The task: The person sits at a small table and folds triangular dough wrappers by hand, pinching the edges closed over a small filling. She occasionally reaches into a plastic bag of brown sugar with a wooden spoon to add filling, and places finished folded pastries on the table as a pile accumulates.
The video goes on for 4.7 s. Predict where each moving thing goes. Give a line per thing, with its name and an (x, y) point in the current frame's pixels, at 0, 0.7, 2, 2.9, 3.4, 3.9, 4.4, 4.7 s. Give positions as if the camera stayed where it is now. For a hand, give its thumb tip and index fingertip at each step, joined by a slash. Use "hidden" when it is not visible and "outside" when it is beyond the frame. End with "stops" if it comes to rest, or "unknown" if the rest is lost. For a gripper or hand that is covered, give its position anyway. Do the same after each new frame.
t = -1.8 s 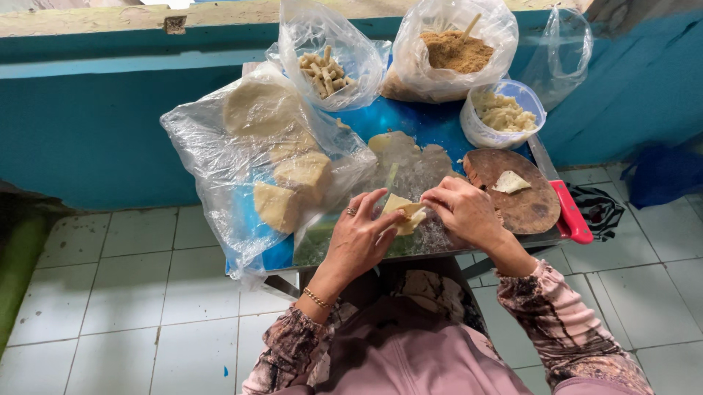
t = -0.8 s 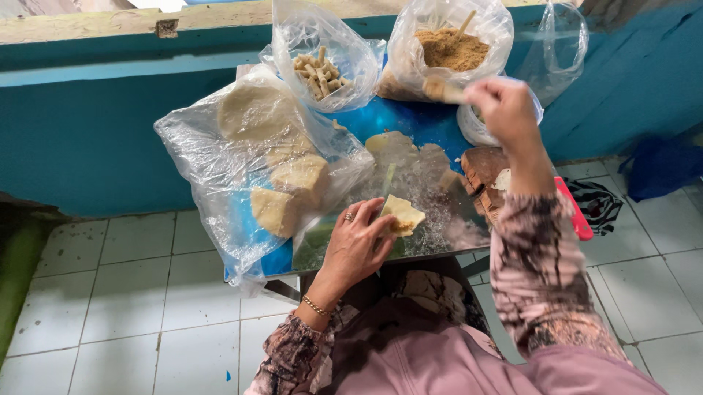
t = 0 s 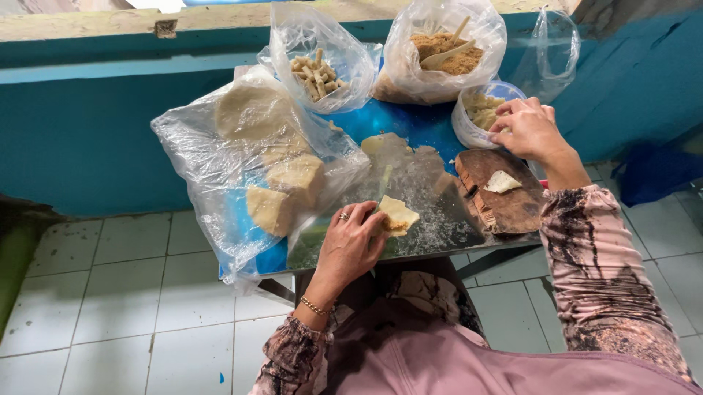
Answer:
left hand: (385, 236)/(384, 216) (386, 236)/(384, 216) (371, 229)/(378, 214) (372, 227)/(377, 215) (372, 228)/(378, 214) (374, 226)/(378, 216) (373, 229)/(365, 225) (379, 228)/(367, 224)
right hand: (493, 142)/(494, 135) (484, 139)/(493, 129) (416, 226)/(400, 214) (517, 135)/(520, 134) (409, 209)/(383, 195) (421, 205)/(400, 190) (420, 220)/(429, 212) (411, 217)/(416, 210)

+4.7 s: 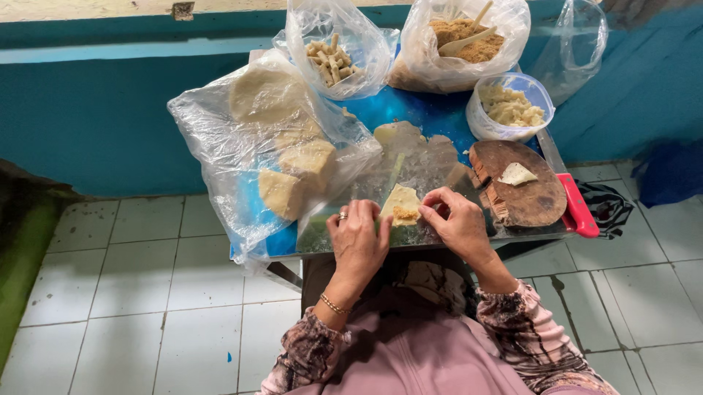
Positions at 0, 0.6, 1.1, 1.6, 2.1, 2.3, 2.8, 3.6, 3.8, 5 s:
dough wrapper with filling: (402, 206) (402, 203) (402, 200) (400, 198) (397, 193) (398, 195) (399, 193) (399, 193) (404, 200) (391, 169)
left hand: (388, 218)/(376, 213) (398, 214)/(392, 212) (400, 226)/(399, 216) (395, 212)/(396, 210) (397, 207)/(395, 205) (399, 213)/(396, 211) (398, 208)/(399, 203) (400, 206)/(397, 202) (398, 201)/(394, 201) (367, 180)/(374, 175)
right hand: (421, 208)/(426, 201) (418, 218)/(413, 208) (412, 228)/(412, 208) (407, 225)/(408, 210) (405, 207)/(404, 202) (408, 220)/(407, 207) (405, 202)/(407, 200) (404, 201)/(406, 196) (401, 207)/(405, 193) (393, 177)/(387, 150)

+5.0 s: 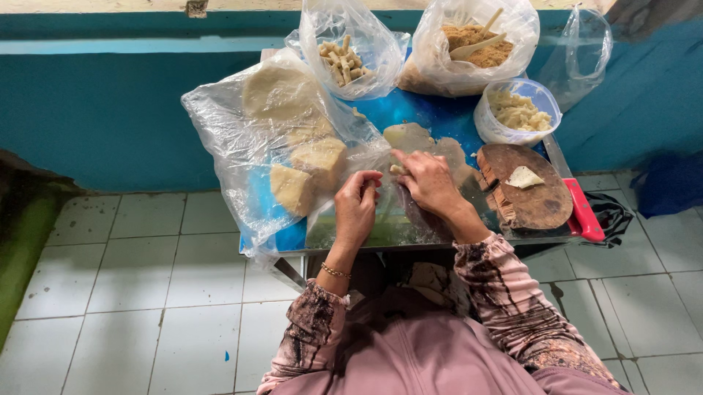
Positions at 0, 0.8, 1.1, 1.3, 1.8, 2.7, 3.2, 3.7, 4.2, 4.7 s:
large clear plastic wrapper bag: (270, 147) (270, 147) (270, 147) (269, 147) (262, 150) (247, 149) (245, 145) (248, 145) (242, 150) (237, 153)
thick stack of triangular wrappers: (291, 188) (291, 188) (291, 188) (291, 188) (291, 188) (291, 188) (291, 188) (293, 191) (276, 204) (211, 231)
left hand: (372, 181)/(380, 175) (345, 223)/(346, 213) (248, 238)/(206, 229) (267, 246)/(250, 218) (231, 241)/(233, 229) (210, 175)/(217, 165) (242, 156)/(270, 160) (294, 194)/(285, 162) (283, 219)/(271, 184) (216, 246)/(189, 215)
right hand: (398, 178)/(393, 151) (415, 186)/(412, 167) (429, 207)/(430, 188) (425, 212)/(426, 195) (425, 210)/(426, 197) (425, 209)/(425, 198) stops

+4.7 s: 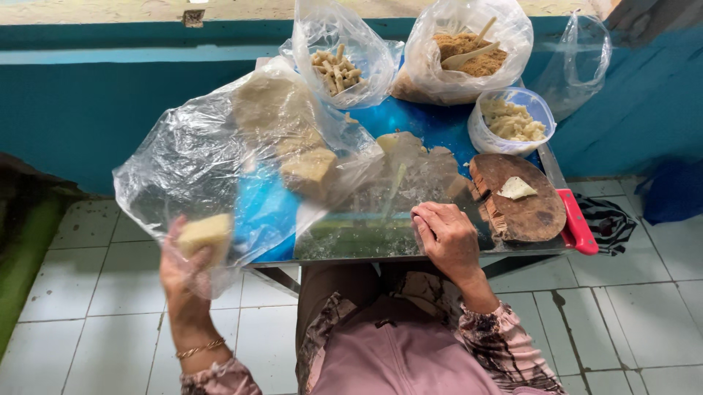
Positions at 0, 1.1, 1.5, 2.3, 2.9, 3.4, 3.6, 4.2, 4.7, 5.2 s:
large clear plastic wrapper bag: (231, 161) (239, 166) (239, 166) (265, 145) (270, 130) (278, 125) (282, 123) (281, 126) (275, 137) (270, 130)
thick stack of triangular wrappers: (204, 238) (405, 161) (408, 162) (403, 164) (403, 164) (403, 164) (403, 164) (403, 164) (397, 161) (386, 143)
left hand: (210, 253)/(185, 221) (410, 158)/(398, 137) (409, 160)/(397, 132) (235, 229)/(228, 208) (249, 183)/(269, 149) (215, 103)/(242, 93) (204, 101)/(237, 88) (285, 144)/(263, 116) (359, 190)/(363, 145) (351, 171)/(349, 160)
right hand: (417, 218)/(416, 209) (418, 217)/(420, 207) (417, 216)/(418, 208) (322, 224)/(301, 194) (300, 168)/(294, 147) (289, 189)/(278, 164) (283, 193)/(272, 169) (284, 215)/(275, 179) (409, 186)/(395, 146) (391, 166)/(385, 126)

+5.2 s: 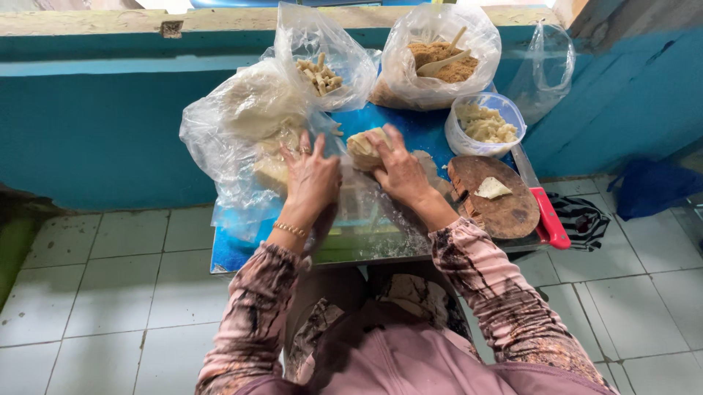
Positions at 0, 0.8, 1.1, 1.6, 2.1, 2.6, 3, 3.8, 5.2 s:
thick stack of triangular wrappers: (368, 148) (339, 154) (348, 151) (348, 151) (348, 151) (347, 151) (337, 141) stops
thin bunch of triangular wrappers: hidden hidden hidden (392, 125) (379, 216) (376, 214) (378, 214) (370, 216) (363, 221)
left hand: (335, 177)/(333, 166) (317, 160)/(321, 150) (339, 183)/(342, 164) (354, 193)/(359, 181) (365, 220)/(379, 210) (365, 223)/(370, 202) (367, 225)/(371, 204) (373, 224)/(373, 218) (350, 222)/(356, 220)
right hand: (374, 170)/(367, 132) (352, 173)/(328, 134) (353, 150)/(349, 139) (403, 118)/(400, 115) (384, 229)/(382, 213) (362, 167)/(351, 118) (348, 158)/(342, 115) (384, 226)/(385, 213) (399, 202)/(387, 186)

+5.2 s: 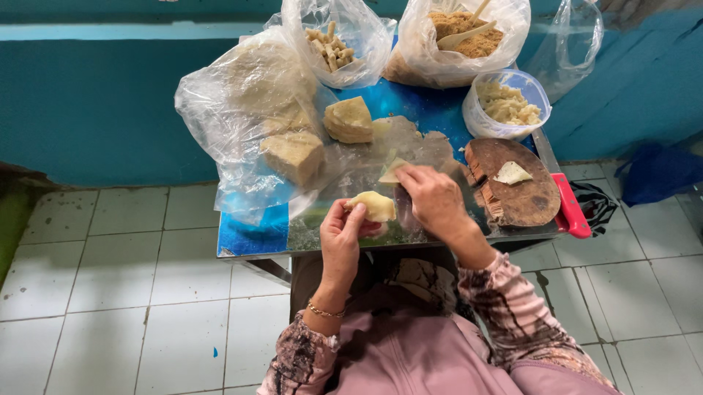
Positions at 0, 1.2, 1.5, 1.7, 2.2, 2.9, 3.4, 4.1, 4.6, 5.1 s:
single triangular dough wrapper: (393, 172) (398, 166) (396, 160) stops
single triangular dough wrapper: hidden hidden hidden hidden hidden (423, 180) (402, 166) (401, 171) stops
left hand: (359, 205)/(364, 204) (361, 205)/(365, 204) (363, 206)/(367, 205) (369, 209)/(372, 202) (374, 211)/(378, 204) (361, 209)/(363, 206) (363, 211)/(365, 206) (368, 213)/(374, 203) (367, 211)/(377, 216) (347, 217)/(355, 220)
right hand: (409, 186)/(398, 169) (404, 150)/(406, 147) (399, 143)/(394, 140) (400, 149)/(396, 142) (391, 207)/(387, 200) (444, 177)/(438, 172) (404, 186)/(398, 175) (414, 182)/(411, 168) (391, 220)/(390, 209) (435, 196)/(429, 189)

